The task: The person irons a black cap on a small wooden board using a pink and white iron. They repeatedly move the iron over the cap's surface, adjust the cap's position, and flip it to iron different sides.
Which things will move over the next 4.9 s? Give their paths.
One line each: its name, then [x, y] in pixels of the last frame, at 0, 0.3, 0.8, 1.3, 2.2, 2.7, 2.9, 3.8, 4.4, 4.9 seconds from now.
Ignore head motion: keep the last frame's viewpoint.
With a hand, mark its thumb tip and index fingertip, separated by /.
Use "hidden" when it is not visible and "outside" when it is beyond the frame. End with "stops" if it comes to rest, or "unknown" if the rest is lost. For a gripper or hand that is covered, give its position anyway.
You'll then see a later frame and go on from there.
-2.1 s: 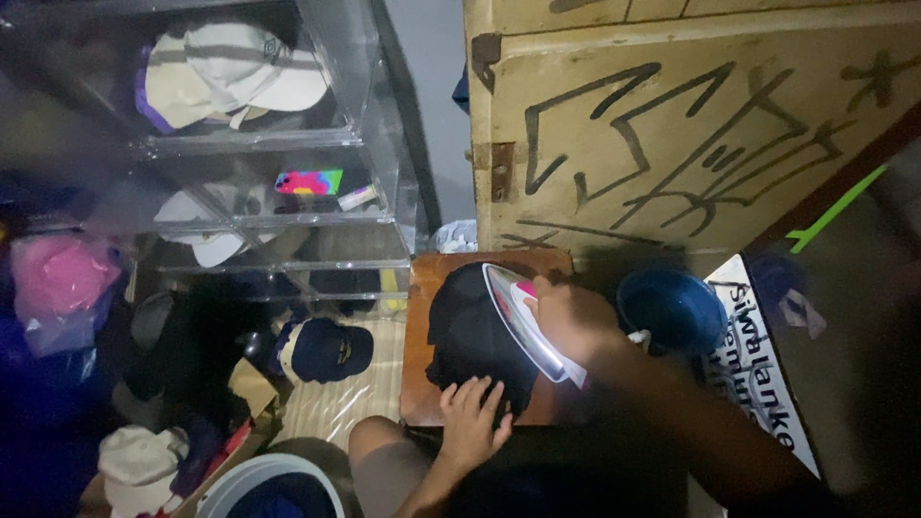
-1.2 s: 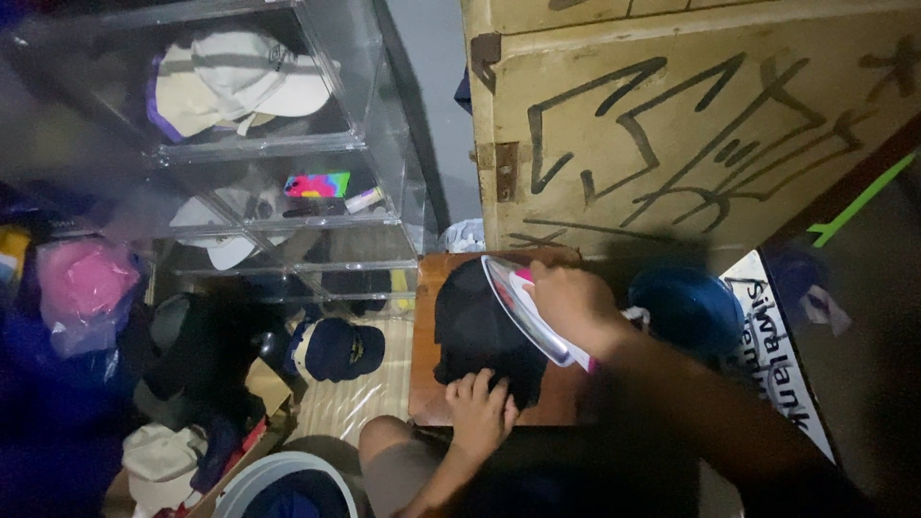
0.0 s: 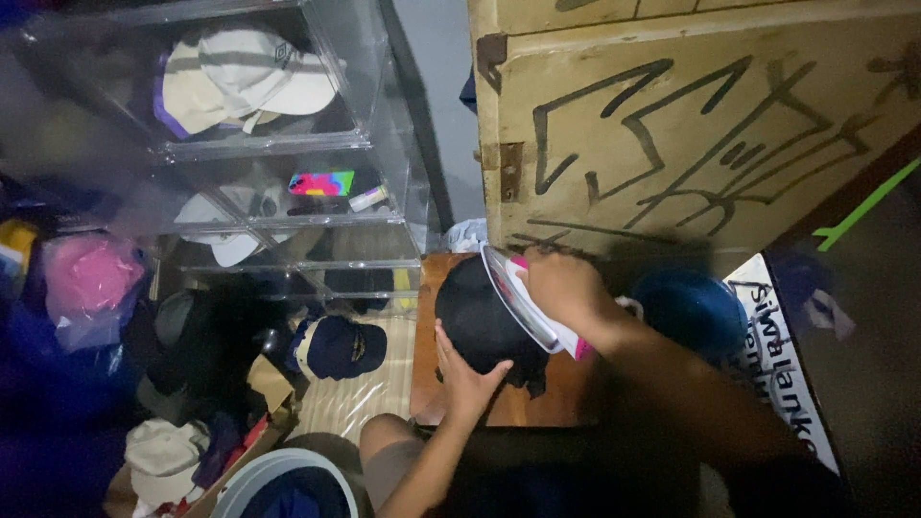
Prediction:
pink and white iron: [530, 299] [529, 289] [547, 322] [548, 320] [534, 286] [586, 307] [584, 280] [518, 331] [509, 336] [506, 335]
black pressing cloth: [484, 317] [485, 315] [484, 316] [484, 311] [486, 312] [491, 317] [492, 314] [475, 313] [468, 310] [467, 306]
left hand: [509, 364]/[436, 326] [511, 364]/[436, 328] [511, 365]/[439, 329] [514, 363]/[438, 327] [508, 360]/[437, 328] [511, 398]/[497, 368] [509, 400]/[499, 363] [502, 405]/[493, 378] [499, 403]/[494, 382] [498, 398]/[497, 367]
right hand: [525, 268]/[538, 263] [524, 255]/[541, 255] [548, 292]/[561, 299] [553, 293]/[571, 293] [528, 254]/[546, 252] [585, 291]/[596, 279] [582, 253]/[611, 259] [502, 336]/[519, 316] [492, 351]/[507, 323] [484, 347]/[502, 323]

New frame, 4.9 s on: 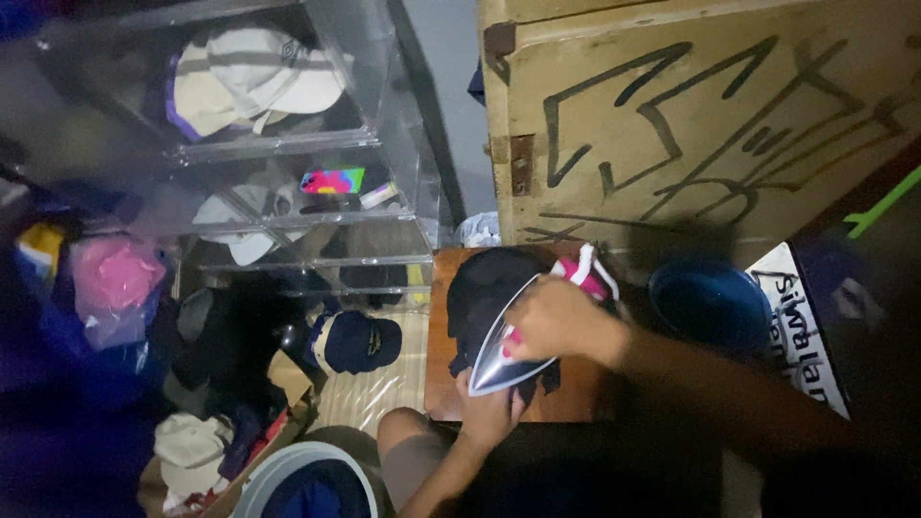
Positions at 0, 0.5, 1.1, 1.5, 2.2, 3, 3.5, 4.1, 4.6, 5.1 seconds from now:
pink and white iron: [524, 332] [550, 303] [608, 271] [579, 269] [590, 338] [572, 337] [573, 328] [593, 338] [679, 264] [748, 217]
black pressing cloth: [484, 302] [494, 306] [510, 305] [506, 305] [498, 331] [489, 334] [491, 333] [496, 331] [506, 313] [506, 305]
left hand: [517, 395]/[515, 364] [515, 395]/[512, 360] [491, 382]/[475, 353] [511, 365]/[461, 328] [430, 328]/[435, 293] [427, 339]/[424, 295] [430, 338]/[429, 296] [435, 330]/[429, 292] [433, 295]/[427, 270] [555, 404]/[561, 385]
right hand: [502, 345]/[520, 321] [531, 293]/[553, 281] [616, 247]/[618, 233] [584, 237]/[579, 234] [607, 300]/[603, 299] [585, 298]/[581, 299] [580, 290]/[574, 292] [607, 301]/[600, 307] [715, 241]/[696, 242] [785, 197]/[794, 187]

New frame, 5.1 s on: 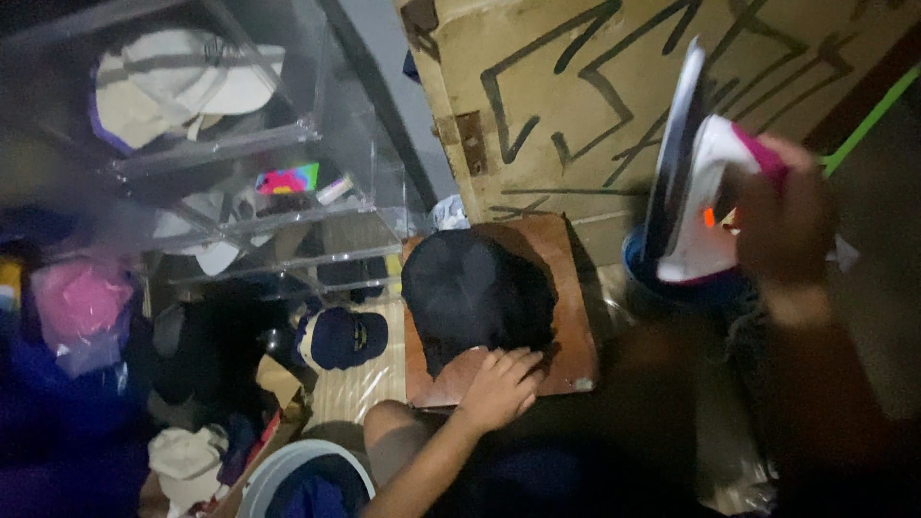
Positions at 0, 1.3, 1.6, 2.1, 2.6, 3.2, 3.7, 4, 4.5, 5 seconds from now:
pink and white iron: [705, 187] [567, 309] [555, 319] [551, 320] [554, 322] [577, 306] [589, 318] [624, 328] [641, 250] [551, 226]
black pressing cloth: [478, 298] [477, 296] [472, 290] [474, 293] [472, 293] [488, 297] [494, 307] [500, 308] [502, 314] [496, 302]
left hand: [536, 392]/[541, 373] [483, 378]/[466, 345] [406, 264]/[409, 241] [406, 276]/[412, 252] [411, 269]/[419, 243] [440, 277]/[437, 246] [442, 280]/[447, 247] [440, 280]/[444, 246] [501, 395]/[492, 399] [518, 386]/[530, 372]
right hand: [740, 164]/[749, 152] [577, 278]/[571, 279] [569, 287]/[569, 285] [566, 296]/[565, 293] [567, 295]/[564, 293] [581, 270]/[579, 268] [591, 279]/[586, 279] [623, 284]/[615, 285] [644, 250]/[656, 249] [558, 237]/[570, 234]

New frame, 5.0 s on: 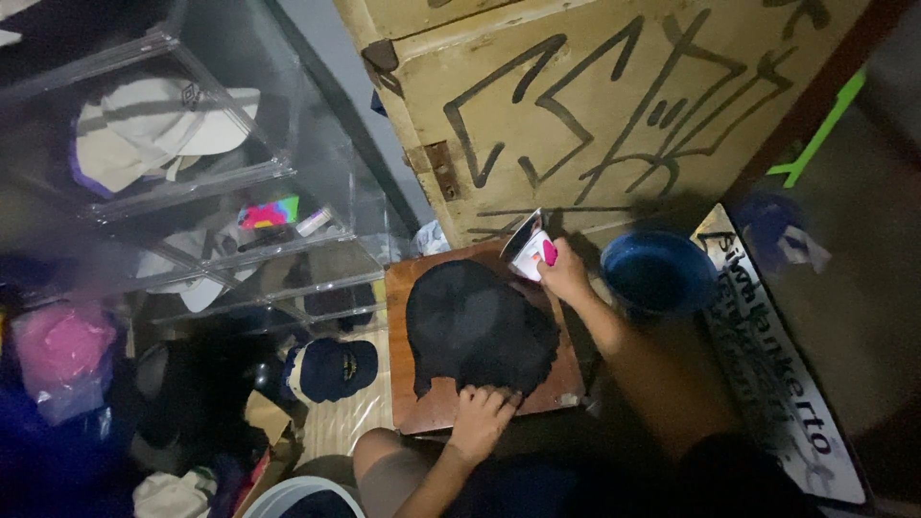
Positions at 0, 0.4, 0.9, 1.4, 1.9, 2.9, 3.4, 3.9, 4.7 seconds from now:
black pressing cloth: [481, 328] [475, 335] [477, 335] [479, 335] [483, 334] [455, 341] [499, 317] [463, 345] [471, 339]
black cap with grey pattern: hidden hidden hidden hidden hidden hidden [484, 369] [463, 378] [387, 407]
left hand: [507, 412]/[519, 397] [479, 439]/[477, 434] [488, 437]/[493, 431] [491, 433]/[494, 426] [485, 405]/[495, 405] [499, 427]/[472, 357] [453, 379]/[446, 379] [446, 343]/[447, 341] [390, 366]/[398, 351]
right hand: [538, 260]/[551, 256] [529, 273]/[541, 246] [530, 270]/[538, 251] [537, 276]/[557, 246] [558, 331]/[556, 327] [513, 368]/[493, 328] [637, 349]/[600, 290] [506, 421]/[496, 322] [522, 315]/[526, 305]

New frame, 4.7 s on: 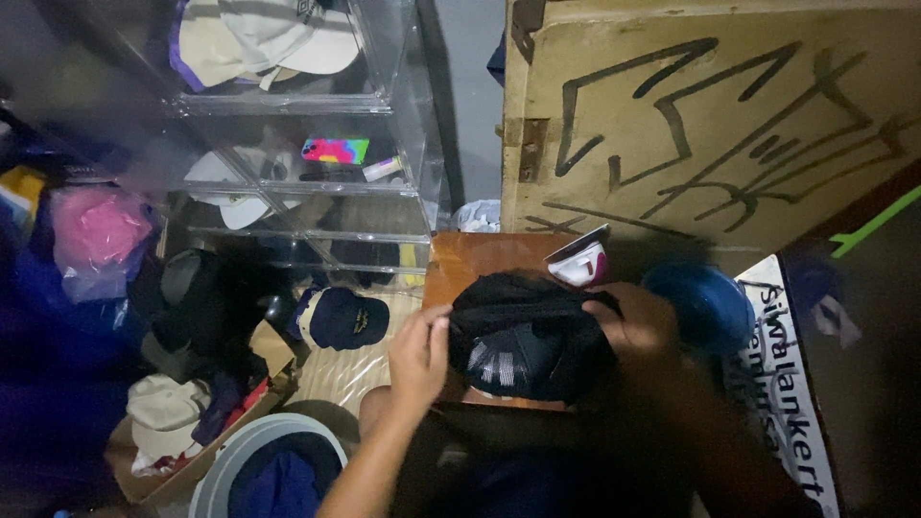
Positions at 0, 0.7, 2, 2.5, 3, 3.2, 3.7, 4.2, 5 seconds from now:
black pressing cloth: [530, 317] [499, 307] [467, 209] [514, 344] [504, 336] [505, 333] [503, 337] [493, 338] [495, 343]
left hand: [440, 322]/[448, 310] [449, 356]/[454, 354] [376, 216]/[373, 209] [489, 434]/[493, 417] [483, 423]/[478, 406] [413, 320]/[414, 316] [418, 305]/[423, 320] [415, 318]/[417, 338] [461, 282]/[464, 282]
right hand: [587, 306]/[592, 297] [537, 322]/[549, 324] [544, 168]/[537, 165] [622, 361]/[611, 330] [592, 358]/[584, 337] [584, 353]/[579, 332] [596, 330]/[593, 326] [571, 326]/[572, 321] [556, 410]/[570, 383]

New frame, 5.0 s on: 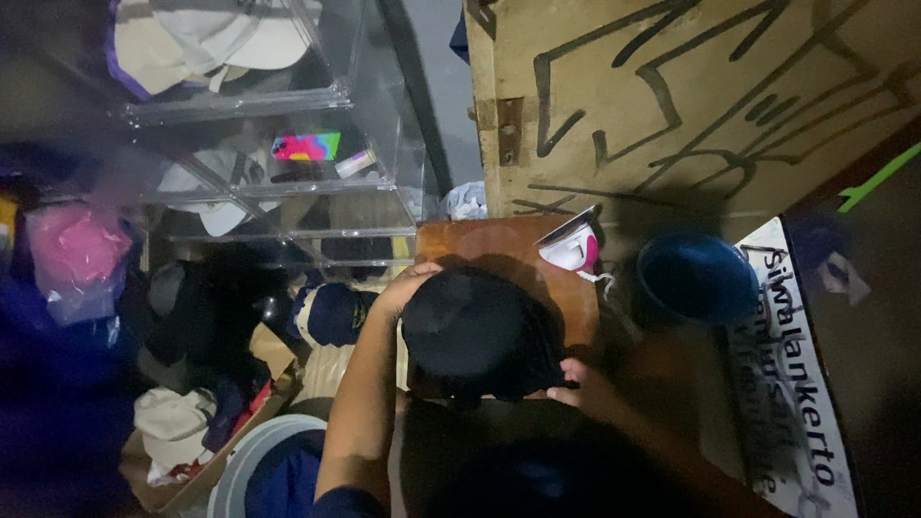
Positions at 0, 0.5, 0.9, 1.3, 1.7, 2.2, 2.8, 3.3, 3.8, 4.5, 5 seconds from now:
left hand: [440, 274]/[443, 274] [434, 284]/[438, 288] [410, 274]/[414, 284] [367, 341]/[375, 340] [458, 404]/[432, 388] [425, 410]/[424, 409] [420, 412]/[409, 397] [411, 342]/[401, 307] [420, 368]/[390, 339] [401, 355]/[387, 314] [449, 262]/[465, 264]
right hand: [545, 394]/[560, 365] [584, 366]/[603, 348] [579, 354]/[580, 355] [586, 395]/[581, 359] [581, 349]/[579, 342] [580, 346]/[582, 351] [610, 330]/[598, 330] [525, 371]/[530, 329] [542, 306]/[532, 270] [524, 329]/[522, 281] [461, 392]/[460, 341]

